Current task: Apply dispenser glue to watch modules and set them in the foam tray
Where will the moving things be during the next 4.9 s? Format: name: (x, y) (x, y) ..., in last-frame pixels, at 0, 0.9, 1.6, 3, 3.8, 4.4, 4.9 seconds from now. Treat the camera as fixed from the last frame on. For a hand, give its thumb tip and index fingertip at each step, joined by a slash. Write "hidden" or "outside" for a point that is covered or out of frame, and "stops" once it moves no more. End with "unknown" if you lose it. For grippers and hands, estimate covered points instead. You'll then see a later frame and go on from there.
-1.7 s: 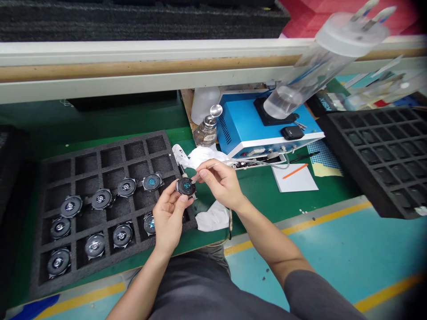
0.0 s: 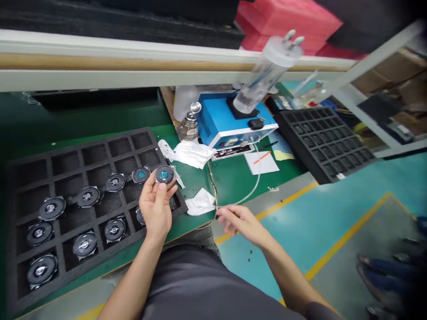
round black watch module with teal center: (164, 175) (167, 177) (159, 192) (155, 145) stops
large crumpled white cloth: (193, 154) (193, 154) (193, 154) (193, 154) (229, 168) (243, 159) (242, 163)
small white wipe: (200, 202) (200, 202) (200, 202) (200, 202) (200, 202) (219, 186) (219, 182)
small stack of white wipes: hidden hidden hidden hidden hidden (214, 184) (209, 171)
left hand: (167, 182)/(158, 171) (169, 190)/(160, 177) (151, 206)/(149, 192) (169, 205)/(160, 192) (172, 206)/(166, 196) (216, 192)/(214, 184) (213, 172)/(209, 175)

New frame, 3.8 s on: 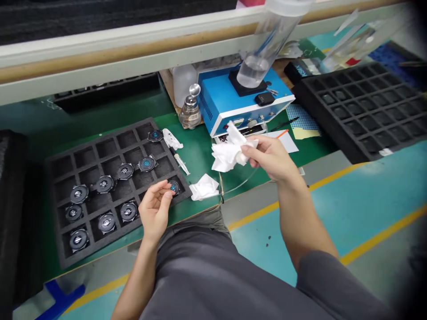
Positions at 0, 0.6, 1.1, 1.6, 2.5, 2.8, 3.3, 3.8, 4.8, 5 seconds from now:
large crumpled white cloth: (230, 151) (248, 141) (248, 145) (236, 143) (238, 154) stops
small white wipe: (204, 187) (224, 170) (222, 167) (224, 168) (227, 157) (216, 176) (191, 202) (185, 198) (189, 217) (191, 214)
small stack of white wipes: hidden (217, 169) (207, 157) (206, 149) (203, 161) stops
left hand: (171, 191)/(166, 182) (218, 177)/(216, 169) (211, 156)/(208, 160) (214, 151)/(211, 155) (209, 166)/(205, 156) (212, 168)/(214, 175) (197, 207)/(194, 203) (184, 200)/(186, 196) (182, 229)/(175, 215) (180, 223)/(173, 210)
right hand: (239, 149)/(238, 149) (252, 141)/(252, 149) (263, 138)/(256, 136) (241, 143)/(240, 139) (237, 159)/(233, 162) (224, 167)/(221, 173) (199, 200)/(201, 204) (194, 195)/(196, 198) (193, 215)/(188, 203) (193, 214)/(196, 212)

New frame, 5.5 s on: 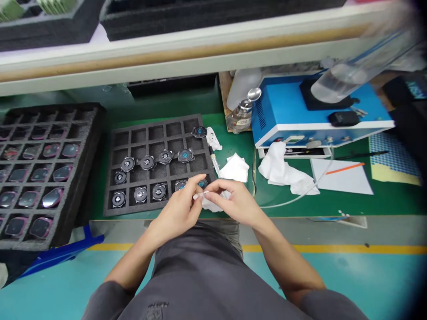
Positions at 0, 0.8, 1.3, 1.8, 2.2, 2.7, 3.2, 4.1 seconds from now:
round black watch module with teal center: (185, 156) (185, 155) (191, 166) (200, 179) (199, 179) (198, 181) (196, 175) (192, 150)
small white wipe: (211, 201) (231, 168) (219, 166) (208, 166) (201, 170) (203, 174) (218, 180) (225, 171)
left hand: (201, 197)/(207, 177) (185, 165)/(184, 149) (199, 178)/(191, 161) (203, 183)/(203, 169) (200, 182)/(201, 169) (201, 184)/(199, 170) (197, 179)/(195, 166) (195, 156)/(191, 144)
right hand: (204, 193)/(205, 197) (231, 171)/(231, 169) (229, 160)/(230, 161) (212, 168)/(212, 166) (208, 177)/(200, 174) (208, 185)/(200, 185) (231, 170)/(231, 170) (237, 165)/(235, 163)

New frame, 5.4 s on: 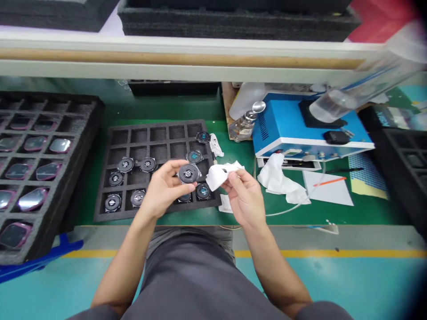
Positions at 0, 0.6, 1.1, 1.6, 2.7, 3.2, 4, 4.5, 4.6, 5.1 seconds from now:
round black watch module with silver center: (188, 173) (197, 190) (198, 190) (197, 187) (198, 187) (193, 183) (171, 161) stops
round black watch module with silver center: (148, 164) (148, 164) (148, 164) (148, 164) (148, 164) (148, 164) (148, 165) (148, 166) (146, 166) (184, 188)
small white wipe: (218, 175) (205, 178) (201, 184) (216, 197) (212, 180) (210, 194) (226, 186) (215, 186) (212, 184) (213, 182)
left hand: (195, 188)/(186, 165) (203, 202)/(201, 178) (203, 202)/(200, 181) (203, 199)/(199, 177) (201, 192)/(201, 177) (197, 187)/(195, 173) (158, 161)/(157, 150) (155, 173)/(145, 161) (154, 171)/(144, 163) (193, 199)/(187, 177)
right hand: (228, 173)/(227, 176) (211, 184)/(208, 180) (209, 194)/(201, 193) (225, 194)/(224, 193) (220, 183)/(218, 180) (221, 191)/(218, 190) (241, 180)/(238, 183) (228, 178)/(226, 182) (227, 176)/(227, 182) (225, 177)/(223, 178)

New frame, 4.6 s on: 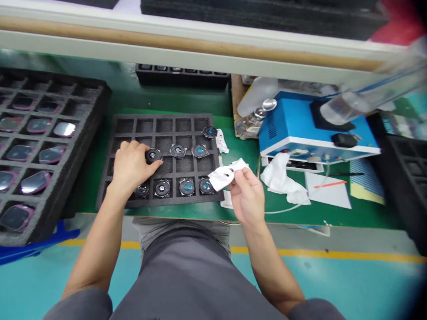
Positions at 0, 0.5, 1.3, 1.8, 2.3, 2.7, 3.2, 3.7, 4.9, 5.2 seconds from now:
round black watch module with silver center: (153, 156) (193, 179) (202, 187) (201, 185) (202, 182) (202, 184) (190, 178) (157, 152) stops
round black watch module with silver center: (133, 154) (133, 154) (133, 154) (133, 154) (133, 154) (133, 154) (133, 154) hidden (200, 188) (204, 192)
small white wipe: (222, 177) (222, 175) (207, 178) (209, 183) (231, 179) (211, 178) (224, 181) (223, 181) (220, 169) (216, 177)
left hand: (161, 161)/(152, 152) (202, 190)/(195, 169) (209, 197)/(209, 176) (207, 196)/(205, 175) (209, 196)/(204, 172) (209, 197)/(205, 172) (198, 189)/(191, 168) (159, 161)/(158, 145) (209, 205)/(205, 176) (212, 211)/(211, 180)
right hand: (238, 170)/(236, 176) (235, 170)/(232, 171) (215, 184)/(211, 185) (219, 190)/(214, 190) (248, 174)/(245, 179) (220, 182)/(218, 179) (239, 175)/(237, 181) (233, 177)/(232, 176) (230, 171)/(228, 172) (222, 182)/(219, 179)

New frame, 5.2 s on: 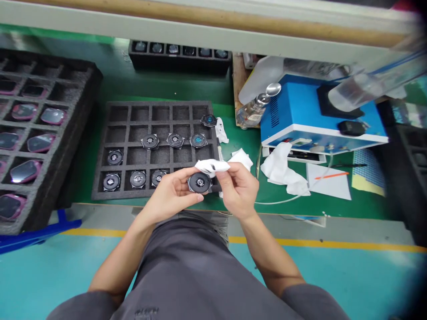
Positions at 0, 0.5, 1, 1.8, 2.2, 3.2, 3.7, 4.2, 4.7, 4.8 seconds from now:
round black watch module with teal center: (209, 120) (209, 120) (209, 120) (209, 120) (209, 120) (209, 120) (208, 113) (211, 123) (199, 172) (200, 173)
round black watch module with silver center: (199, 182) (195, 181) (187, 179) (188, 176) (185, 176) (119, 142) (121, 140) stops
small white wipe: (211, 166) (203, 172) (199, 175) (210, 168) (199, 172) (230, 166) (256, 160) (253, 157) (222, 161) (222, 158)
left hand: (207, 200)/(207, 170) (203, 197)/(204, 171) (196, 192)/(195, 170) (196, 190)/(193, 165) (195, 189)/(190, 164) (138, 144)/(123, 117) (206, 127)/(212, 112) (218, 143)/(211, 118) (209, 185)/(203, 163) (209, 187)/(204, 164)
right hand: (218, 171)/(215, 168) (212, 180)/(205, 179) (206, 178)/(202, 178) (221, 165)/(220, 168) (208, 171)/(206, 174) (243, 160)/(239, 163) (269, 159)/(261, 164) (266, 155)/(259, 161) (233, 158)/(233, 162) (232, 157)/(231, 160)

